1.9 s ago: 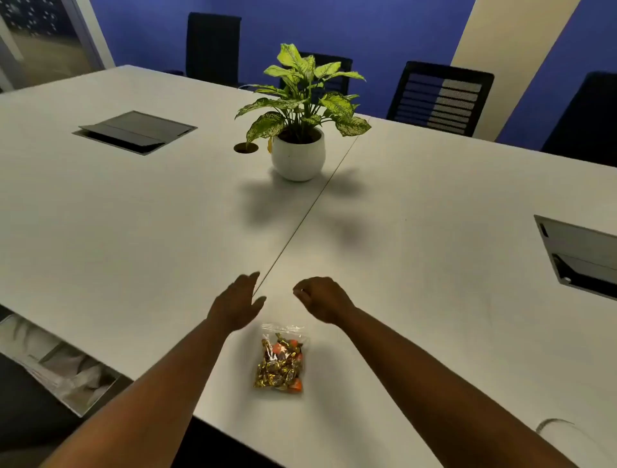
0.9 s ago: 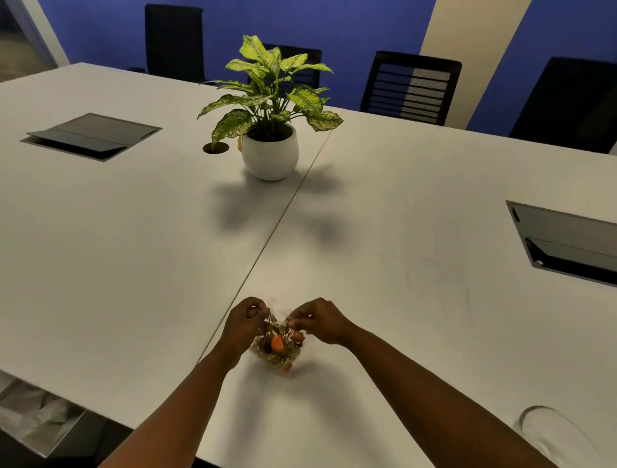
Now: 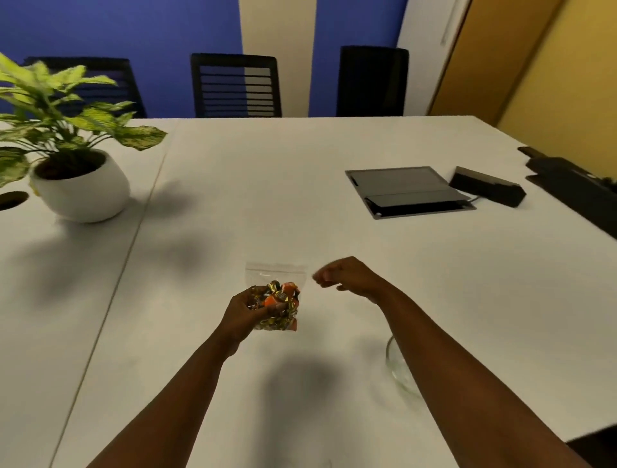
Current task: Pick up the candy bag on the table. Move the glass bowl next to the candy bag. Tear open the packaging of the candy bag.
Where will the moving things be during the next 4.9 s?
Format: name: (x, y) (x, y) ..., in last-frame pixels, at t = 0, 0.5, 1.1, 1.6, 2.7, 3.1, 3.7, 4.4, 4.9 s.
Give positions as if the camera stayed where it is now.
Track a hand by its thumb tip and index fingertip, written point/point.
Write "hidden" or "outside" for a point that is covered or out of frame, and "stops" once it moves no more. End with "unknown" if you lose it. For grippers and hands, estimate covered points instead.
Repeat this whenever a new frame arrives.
clear plastic candy bag: (276, 297) (296, 296) (274, 292) (255, 292) (280, 285) (283, 288) (286, 293) (284, 297) (285, 291)
glass bowl: (402, 365) (418, 365) (346, 341) (315, 334) stops
gold and orange wrapped candies: (277, 306) (295, 306) (273, 302) (255, 301) (279, 294) (284, 296) (286, 305) (286, 306) (286, 299)
left hand: (283, 307)/(278, 291) (301, 308)/(295, 291) (279, 302)/(272, 287) (263, 298)/(253, 286) (281, 296)/(274, 274) (284, 257)/(287, 278) (273, 273)/(282, 284) (272, 279)/(278, 288) (268, 278)/(267, 295)
right hand: (324, 277)/(315, 277) (408, 351)/(401, 344) (352, 328)/(346, 331) (330, 323)/(324, 327) (284, 265)/(284, 264) (280, 272)/(284, 271) (277, 279)/(278, 283) (284, 277)/(284, 281) (301, 271)/(300, 273)

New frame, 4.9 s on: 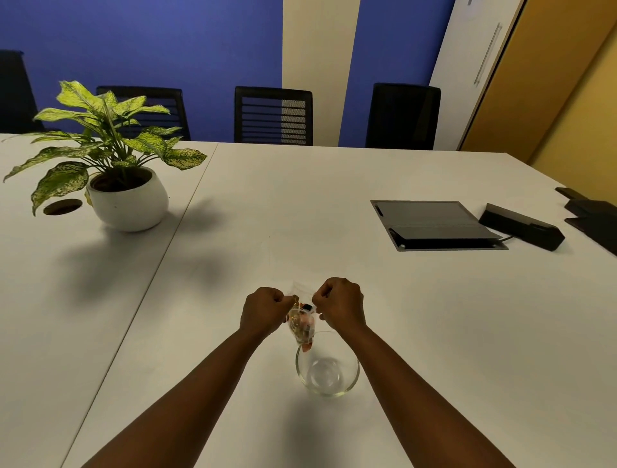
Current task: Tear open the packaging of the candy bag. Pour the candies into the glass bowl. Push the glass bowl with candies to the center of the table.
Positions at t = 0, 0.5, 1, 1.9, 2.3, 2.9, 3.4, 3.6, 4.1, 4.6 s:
clear plastic candy bag: (302, 317) (307, 308) (331, 304) (332, 348) (331, 341) (321, 305) (264, 339) (264, 359) (264, 374) (264, 374)
glass bowl: (327, 364) (327, 364) (327, 364) (327, 364) (327, 364) (327, 364) (327, 364) (327, 364) (327, 366) (307, 317)
gold and orange wrapped candies: (302, 324) (305, 316) (338, 308) (328, 362) (328, 361) (327, 365) (327, 365) (327, 365) (328, 365) (308, 316)
left hand: (287, 301)/(284, 318) (292, 288)/(298, 294) (311, 292)/(305, 293) (308, 340)/(313, 334) (307, 337)/(312, 322) (305, 313)/(306, 316) (243, 341)/(247, 343) (242, 358)/(246, 361) (233, 346)/(223, 351) (275, 295)/(296, 308)
right hand: (319, 297)/(319, 299) (328, 277)/(322, 295) (341, 293)/(334, 301) (336, 342)/(328, 327) (334, 328)/(330, 322) (326, 297)/(321, 285) (345, 331)/(348, 327) (343, 343)/(348, 345) (347, 349)/(338, 351) (329, 299)/(321, 306)

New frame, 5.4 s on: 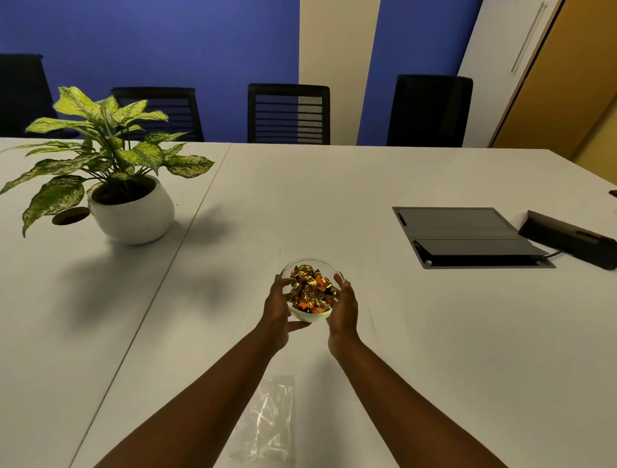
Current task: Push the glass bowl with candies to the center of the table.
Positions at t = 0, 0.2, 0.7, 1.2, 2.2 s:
glass bowl: (311, 290) (312, 267) (311, 233) stops
gold and orange wrapped candies: (311, 289) (311, 269) (312, 237) stops
left hand: (283, 279)/(296, 282) (289, 260)/(298, 263) (293, 230)/(297, 231) (293, 226)/(297, 228) (288, 224)/(289, 229)
right hand: (344, 284)/(332, 275) (341, 263)/(330, 257) (335, 231)/(326, 226) (328, 225)/(322, 222) (326, 221)/(329, 225)

